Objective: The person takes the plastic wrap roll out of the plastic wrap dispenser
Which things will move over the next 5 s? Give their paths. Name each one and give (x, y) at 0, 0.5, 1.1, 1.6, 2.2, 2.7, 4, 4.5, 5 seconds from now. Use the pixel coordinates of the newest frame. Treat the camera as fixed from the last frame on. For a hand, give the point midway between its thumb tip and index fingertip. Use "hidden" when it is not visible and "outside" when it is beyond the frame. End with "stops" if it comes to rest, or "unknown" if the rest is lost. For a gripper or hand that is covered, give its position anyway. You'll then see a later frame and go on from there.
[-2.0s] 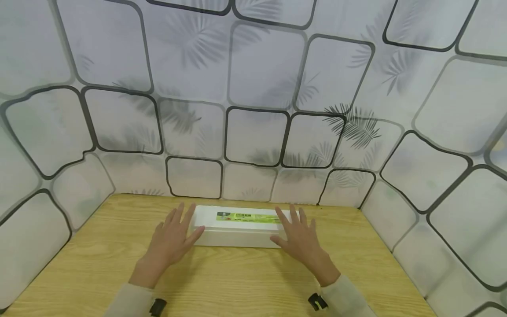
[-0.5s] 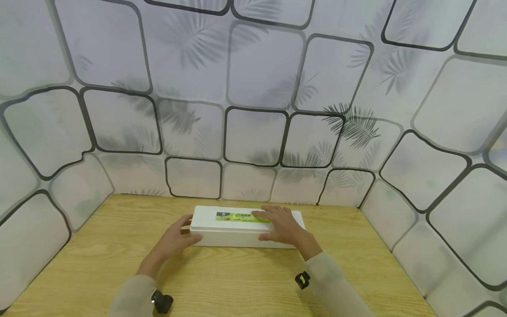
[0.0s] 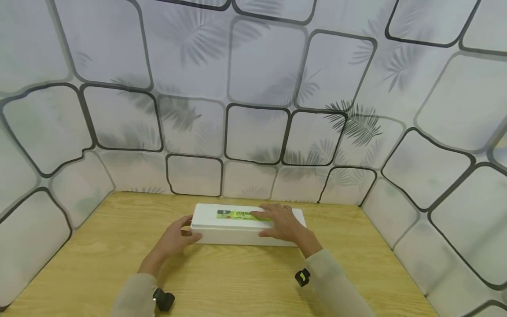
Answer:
right hand: (255, 224) (254, 225) (254, 225) (252, 226) (253, 226) (253, 226) (244, 225) (247, 219) (247, 219)

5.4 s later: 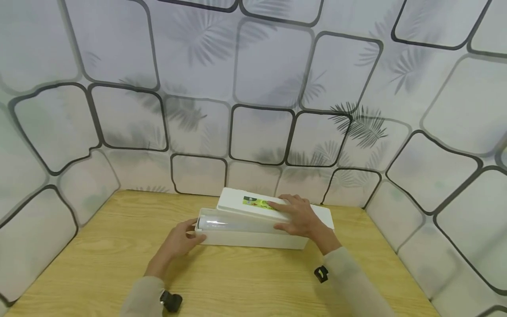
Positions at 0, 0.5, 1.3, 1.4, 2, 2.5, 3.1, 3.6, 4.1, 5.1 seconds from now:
white dispenser lid with green label: (274, 208) (297, 208) (324, 214) (327, 214) (338, 218) (337, 225) (341, 229) (343, 229) stops
right hand: (271, 215) (291, 212) (315, 215) (317, 215) (329, 217) (328, 225) (331, 228) (333, 229) (336, 230) (330, 225)

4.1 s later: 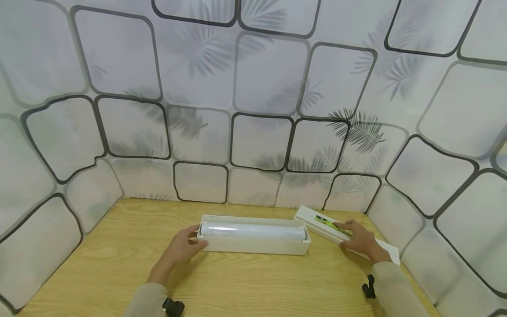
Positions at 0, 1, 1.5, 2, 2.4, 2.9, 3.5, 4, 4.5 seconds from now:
right hand: (337, 234) (331, 229) (308, 222) (287, 223) (276, 223) (268, 226) (269, 231) (268, 232) (265, 231)

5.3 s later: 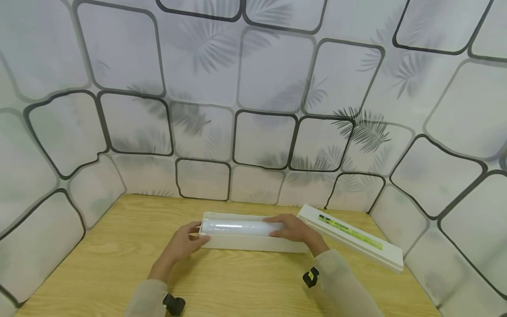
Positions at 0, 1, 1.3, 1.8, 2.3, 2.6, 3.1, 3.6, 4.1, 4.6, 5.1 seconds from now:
plastic wrap roll: (255, 228) (256, 223) (261, 222) (270, 230) (281, 240) (285, 242) (291, 246) (301, 249) (310, 253) (317, 256) (321, 258)
right hand: (266, 227) (271, 220) (278, 221) (291, 228) (302, 237) (308, 240) (314, 243) (323, 245) (331, 250) (335, 253) (339, 255)

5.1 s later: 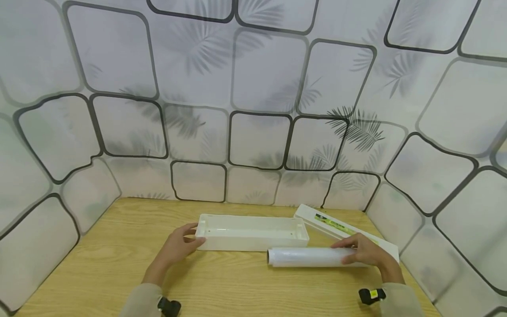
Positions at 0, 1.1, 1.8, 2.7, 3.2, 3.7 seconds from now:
right hand: (336, 253) (339, 254) (341, 254) (336, 239) (312, 240) (312, 240)

